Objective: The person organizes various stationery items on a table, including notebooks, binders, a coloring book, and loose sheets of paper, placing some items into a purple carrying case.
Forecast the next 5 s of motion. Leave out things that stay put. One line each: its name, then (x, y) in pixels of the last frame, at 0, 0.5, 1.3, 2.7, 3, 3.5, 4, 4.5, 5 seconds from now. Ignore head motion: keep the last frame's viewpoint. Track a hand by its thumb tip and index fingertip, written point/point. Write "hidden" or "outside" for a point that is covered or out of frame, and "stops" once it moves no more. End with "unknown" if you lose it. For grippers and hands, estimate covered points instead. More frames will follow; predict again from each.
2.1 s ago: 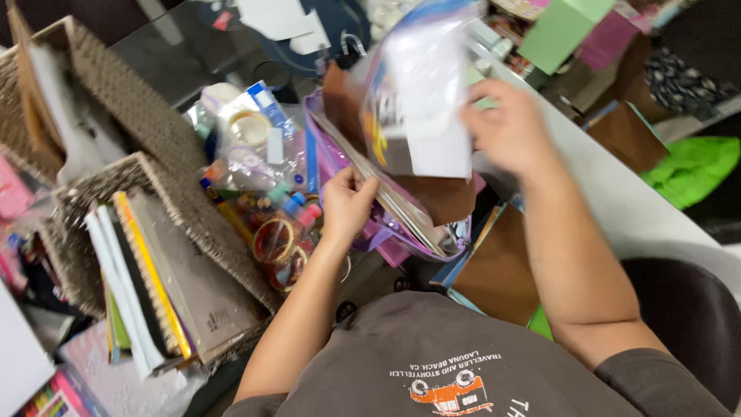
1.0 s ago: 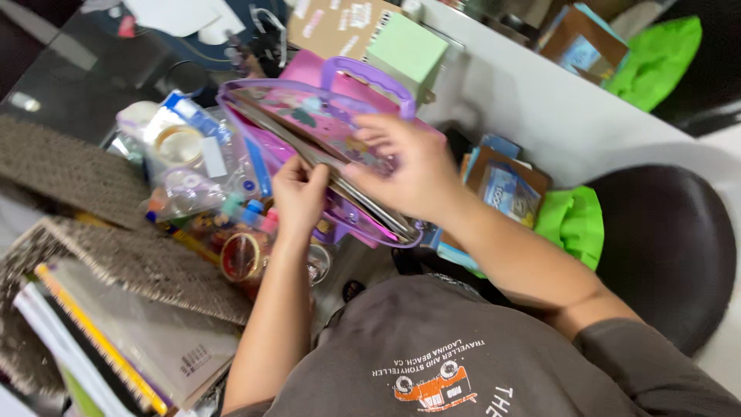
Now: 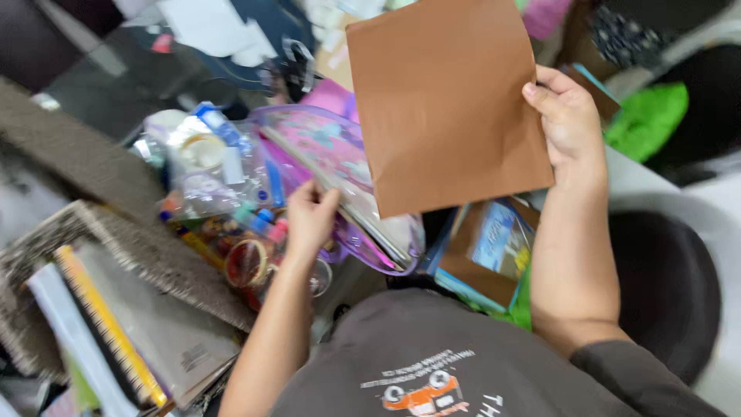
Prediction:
purple patterned carrying case: (330, 180) (331, 175) (329, 191) (343, 189) (341, 190) (328, 212) (344, 175) (330, 194) (321, 197)
brown paper sheet: (446, 104) (504, 205) (467, 258) stops
translucent cream plastic sheets: hidden (333, 196) (333, 196) (333, 196) (341, 196) (330, 217) (346, 174) (343, 188) (334, 179)
left hand: (334, 191)/(330, 198) (340, 183)/(340, 189) (324, 200)/(327, 195) (313, 215)/(315, 202) (315, 216)/(318, 205) (300, 220)/(300, 217) (314, 196)/(311, 196) (295, 206)/(292, 203) (284, 216)/(270, 206)
right hand: (526, 90)/(522, 74) (529, 232)/(529, 227) (458, 163)/(461, 156) (334, 228)/(317, 185) (335, 201)/(325, 166) (327, 207)/(324, 198) (348, 177)/(353, 158) (344, 172)/(329, 167) (356, 161)/(335, 155)

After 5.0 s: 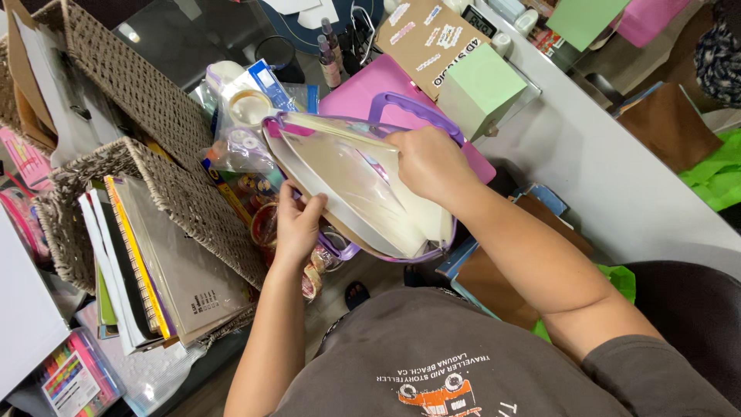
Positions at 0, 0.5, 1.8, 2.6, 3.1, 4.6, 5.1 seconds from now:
purple patterned carrying case: (359, 183) (324, 211) (278, 250) stops
translucent cream plastic sheets: (376, 168) (428, 69) (444, 22) (439, 95) (307, 92) (135, 233) (193, 203)
left hand: (322, 195)/(310, 182) (316, 177)/(292, 175) (356, 33)/(347, 11) (388, 101)/(379, 81) (175, 255)/(67, 230) (92, 167)/(69, 175) (117, 189)/(131, 172)
right hand: (407, 155)/(386, 145) (481, 65)/(485, 36) (458, 76)/(472, 63) (450, 136)/(452, 130) (333, 159)/(329, 137) (203, 309)/(167, 280) (232, 289)/(228, 268)

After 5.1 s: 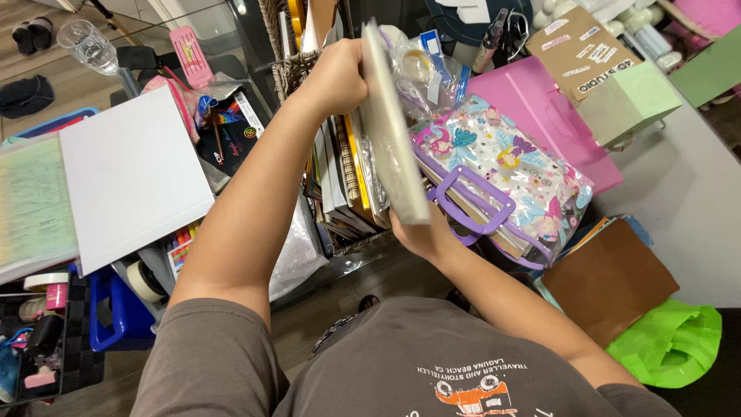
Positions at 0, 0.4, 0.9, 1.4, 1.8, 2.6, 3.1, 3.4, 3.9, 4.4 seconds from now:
purple patterned carrying case: (500, 180) (500, 180) (500, 180) (500, 180) (500, 180) (500, 180) (500, 180) (500, 180) (500, 180) (508, 163)
translucent cream plastic sheets: (394, 122) (369, 137) (364, 142) (369, 146) (396, 148) (397, 137) (388, 128) (395, 137) stops
woven file holder with notebooks: (347, 162) (347, 162) (344, 150) (349, 149) (361, 147) (360, 144) (356, 144) stops
left hand: (361, 83)/(379, 72) (294, 110)/(262, 93) (312, 135)/(311, 118) (321, 129)/(309, 116) (354, 131)/(309, 112) (360, 128)/(313, 111) (332, 153)/(316, 128) (333, 152)/(317, 131) (316, 151)/(303, 134) (392, 158)/(388, 145)
right hand: (393, 211)/(394, 192) (385, 212)/(389, 196) (388, 214)/(390, 191) (342, 132)/(390, 102) (389, 119)/(397, 108) (390, 101)/(394, 98) (381, 127)/(386, 82) (403, 129)/(385, 89) (487, 183)/(505, 149) (490, 248)/(475, 177)

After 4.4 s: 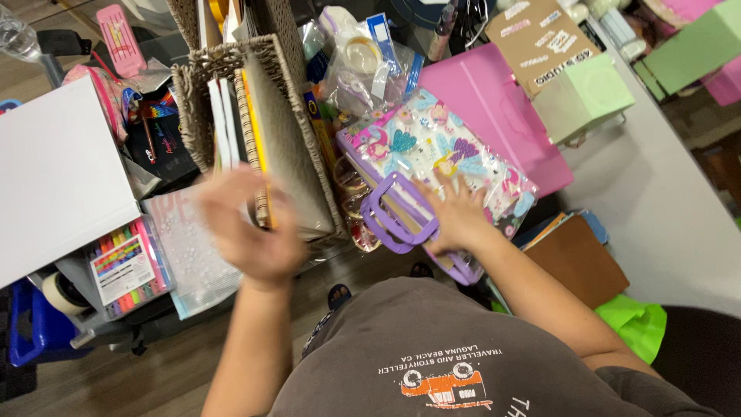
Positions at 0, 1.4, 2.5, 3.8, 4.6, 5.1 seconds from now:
purple patterned carrying case: (438, 174) (556, 150) (538, 163) (487, 131) (619, 127) (619, 127)
stack of white paper: hidden (485, 162) (502, 165) outside (587, 162) (554, 161)
left hand: (276, 189)/(264, 177) (471, 149)/(457, 168) (459, 159)/(444, 176) (486, 106)/(481, 92) (454, 128)/(460, 112) (399, 139)/(401, 123)
right hand: (432, 257)/(417, 182) (511, 171)/(516, 143) (513, 178)/(516, 158) outside (621, 152)/(613, 128) (593, 162)/(592, 132)

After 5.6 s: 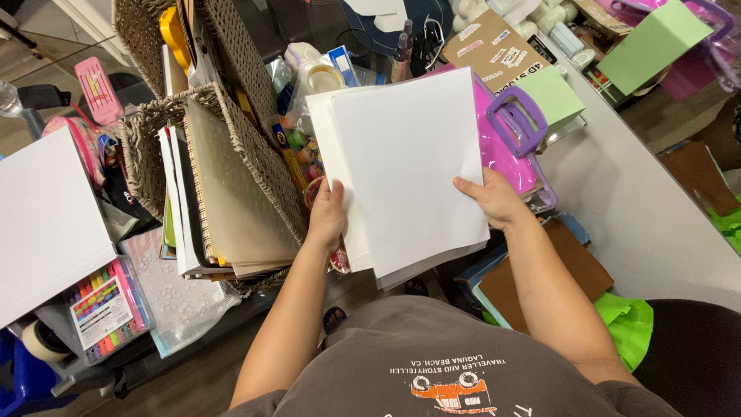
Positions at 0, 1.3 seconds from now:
stack of white paper: (403, 174) (491, 128)
left hand: (338, 179)/(347, 171) (424, 148)/(426, 135)
right hand: (456, 181)/(451, 172) (495, 175)/(503, 163)

